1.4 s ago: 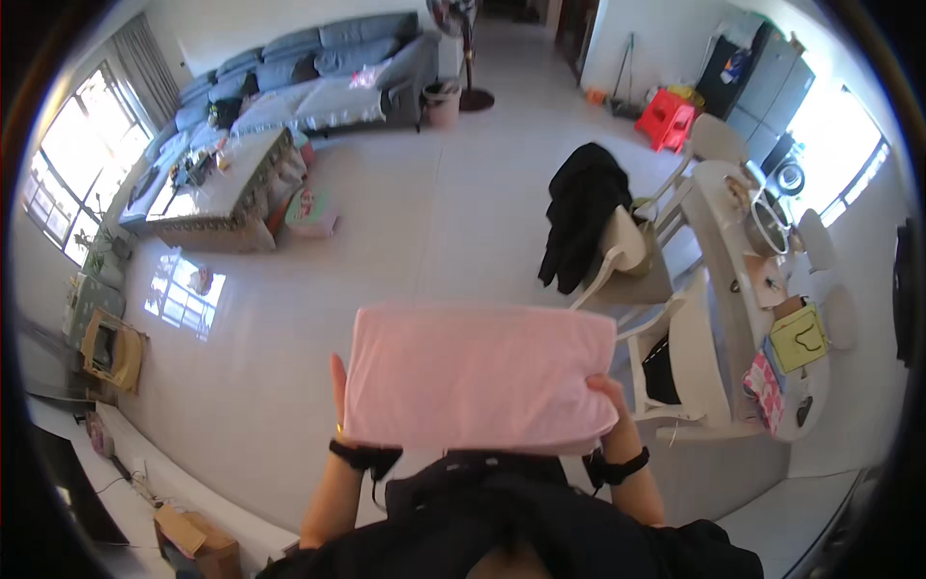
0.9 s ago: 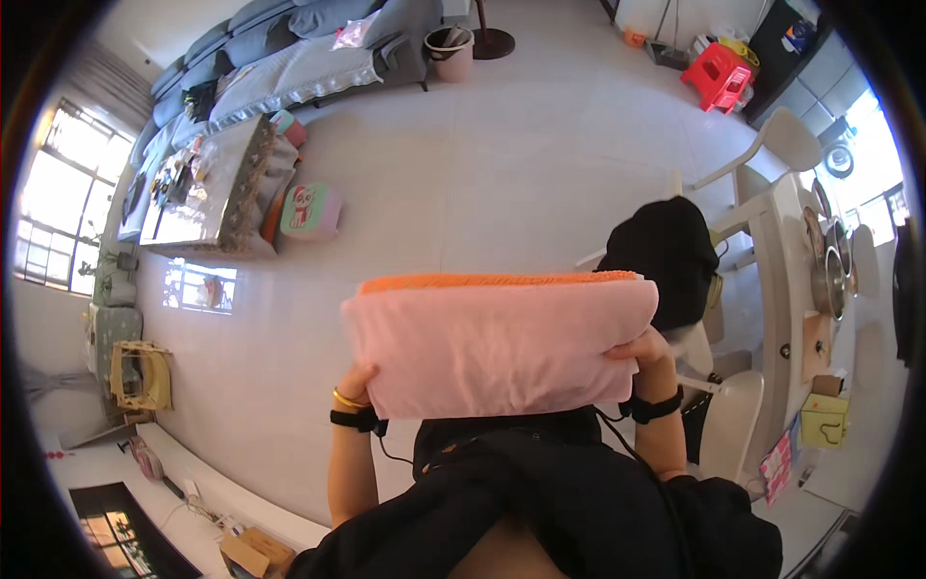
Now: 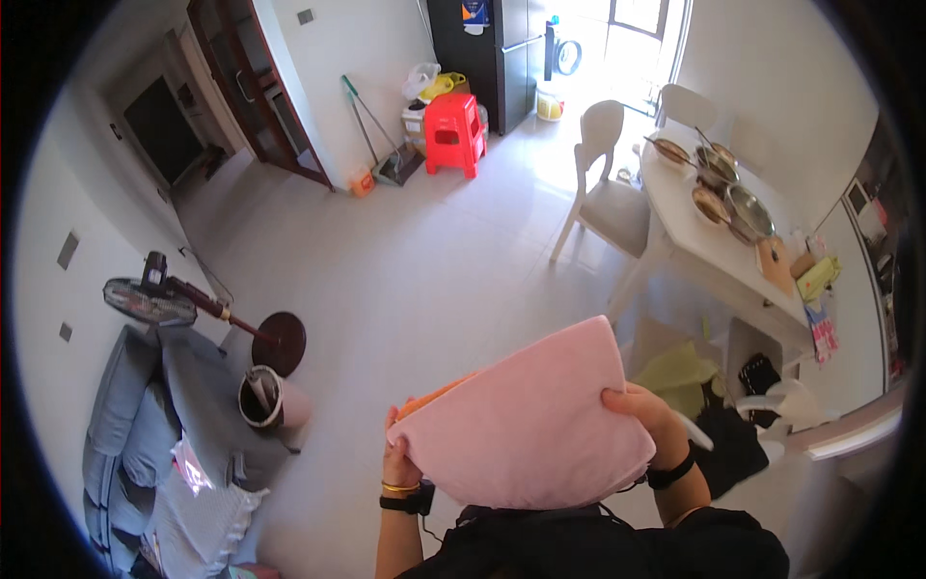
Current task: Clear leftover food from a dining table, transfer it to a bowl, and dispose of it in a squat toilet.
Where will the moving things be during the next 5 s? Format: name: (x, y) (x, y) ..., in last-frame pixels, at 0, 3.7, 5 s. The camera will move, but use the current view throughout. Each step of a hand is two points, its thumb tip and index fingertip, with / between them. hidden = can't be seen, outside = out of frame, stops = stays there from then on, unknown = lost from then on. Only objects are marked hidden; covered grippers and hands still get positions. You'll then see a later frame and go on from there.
stack of folded towels, pink on top: (521, 420) (631, 55) (707, 78)
frosted glass door: hidden (677, 49) (765, 68)
left hand: (403, 437)/(398, 405) (614, 50)/(619, 56) (701, 76)/(703, 81)
right hand: (610, 395)/(582, 384) (640, 48)/(640, 54) (715, 84)/(717, 90)

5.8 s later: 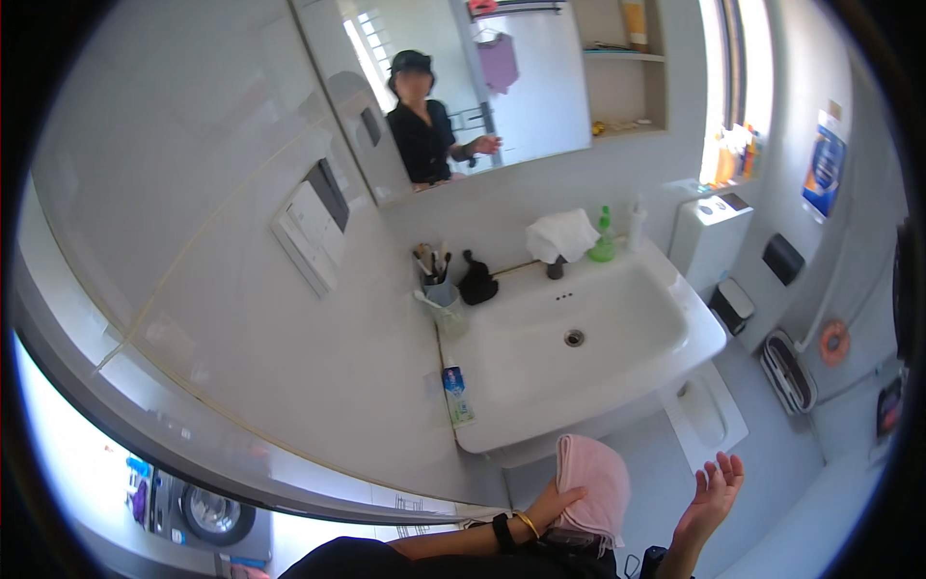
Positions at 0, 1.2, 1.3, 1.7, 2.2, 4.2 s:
stack of folded towels, pink on top: (593, 489) (591, 469) (596, 467) (593, 455) (589, 456) hidden
left hand: (588, 488)/(585, 473) (590, 467)/(579, 455) (594, 465)/(583, 455) (593, 460)/(581, 451) (593, 458)/(578, 448) (880, 334)/(878, 356)
right hand: (724, 471)/(738, 454) (632, 362)/(630, 320) (649, 389)/(644, 357) (620, 461)/(605, 437) (614, 467)/(599, 446) unknown

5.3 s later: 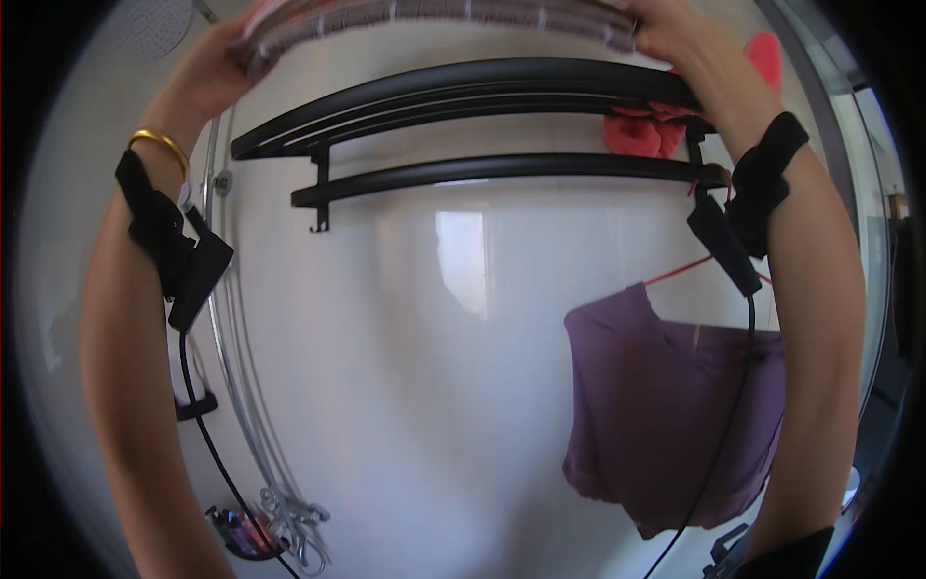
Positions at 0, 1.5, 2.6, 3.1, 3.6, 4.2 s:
left hand: (253, 24)/(272, 24) outside outside unknown

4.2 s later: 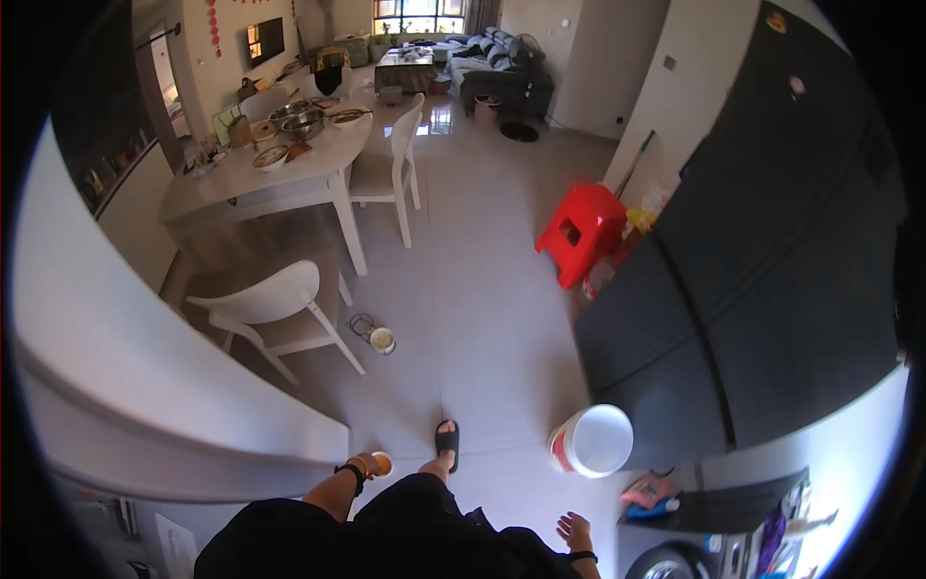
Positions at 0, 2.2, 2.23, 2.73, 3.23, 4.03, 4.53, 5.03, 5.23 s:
white dining chair: (405, 138) (409, 119) (408, 120) (404, 114) (385, 114) stops
dark wooden chopsticks: hidden (350, 114) (350, 114) (350, 114) (350, 114) (349, 113) (345, 113) (323, 106) (318, 112)
left hand: (383, 468)/(381, 471) (395, 135)/(387, 152) (395, 134)/(388, 150) (397, 131)/(393, 140) (373, 129)/(369, 138) (378, 132)/(374, 141) (381, 136)/(376, 144) (404, 117)/(405, 128) (421, 113)/(422, 122)
right hand: (574, 514)/(569, 511) (419, 102)/(416, 115) (417, 103)/(415, 115) (406, 106)/(403, 113) (386, 109)/(384, 116) (356, 114)/(359, 113) (358, 109)/(358, 110) (321, 98)/(317, 100) (314, 106)/(310, 108)

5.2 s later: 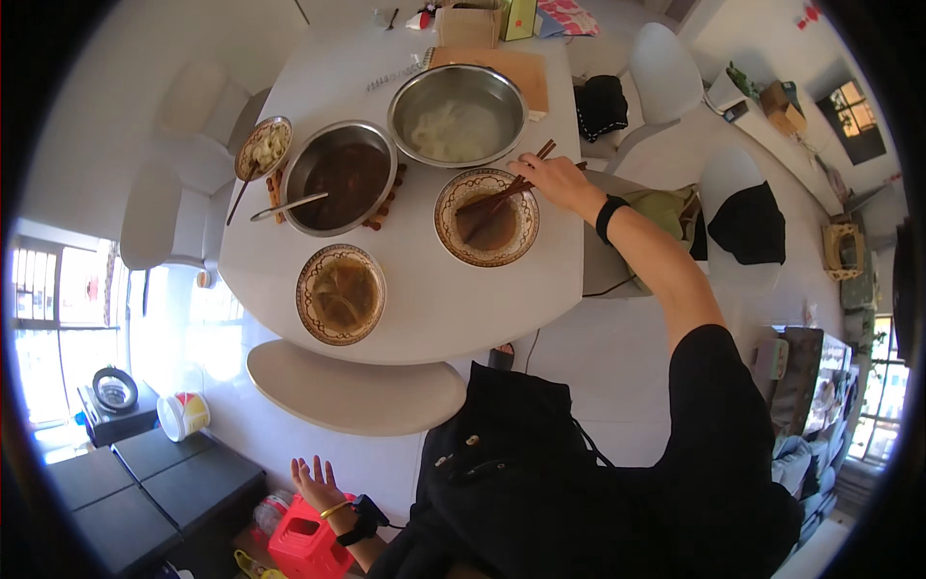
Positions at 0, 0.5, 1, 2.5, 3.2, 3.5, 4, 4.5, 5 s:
dark wooden chopsticks: (506, 194) (525, 221) (534, 274) (290, 424) (260, 365) (288, 354) (255, 323) (219, 236) (281, 319)
dark wooden chopsticks: (240, 195) (240, 195) (240, 195) (240, 195) (240, 195) (240, 195) (237, 192) (206, 220) hidden
left hand: (300, 464)/(292, 456) (304, 449)/(297, 438) (299, 441)/(292, 430) (278, 512)/(272, 498) (213, 396)/(220, 393) (212, 297)/(228, 294) (251, 200)/(251, 206) (206, 293)/(212, 309) (241, 334)/(250, 354)
right hand: (543, 175)/(523, 166) (579, 219)/(582, 215) (545, 292)/(551, 304) (296, 437)/(305, 458) (263, 379)/(274, 409) (290, 376)/(294, 405) (255, 355)/(244, 372) (203, 271)/(212, 279) (268, 326)/(265, 341)

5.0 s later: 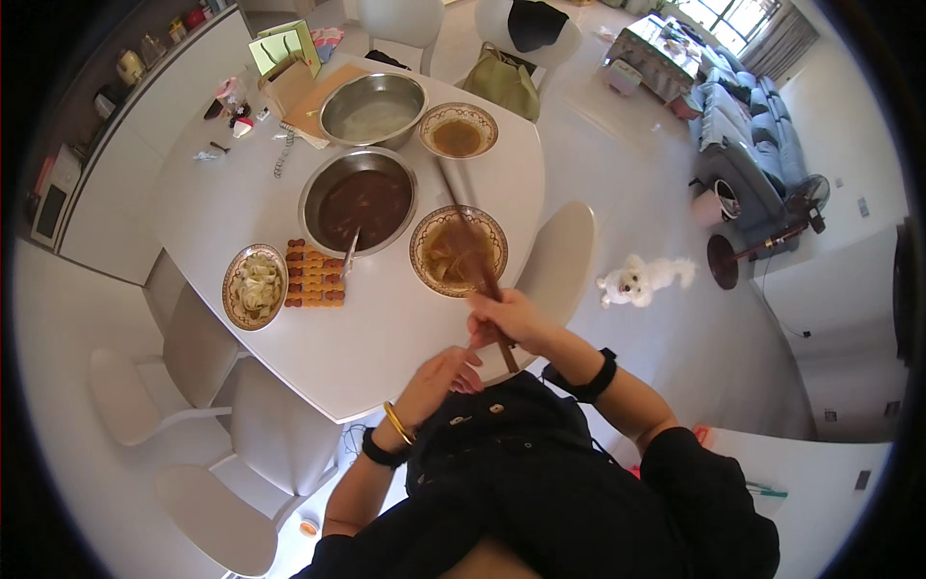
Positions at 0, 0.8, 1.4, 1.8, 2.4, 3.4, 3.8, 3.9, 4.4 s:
dark wooden chopsticks: (477, 268) (638, 227) (612, 266) (614, 247) hidden (550, 262) stops
patterned ceramic bowl: (459, 132) (459, 132) (456, 132) (481, 129) (408, 240) (231, 311) (221, 298) (224, 293) (220, 288)
left hand: (459, 349)/(480, 364) (456, 168)/(457, 173) (454, 160)/(457, 159) (471, 166)/(478, 164) (387, 293)/(398, 278) (214, 327)/(221, 325) (204, 304)/(209, 304) (205, 299)/(204, 298) (209, 309)/(200, 304)
right hand: (470, 301)/(479, 325) (620, 263)/(606, 274) (607, 321)/(601, 344) (608, 311)/(605, 332) unknown

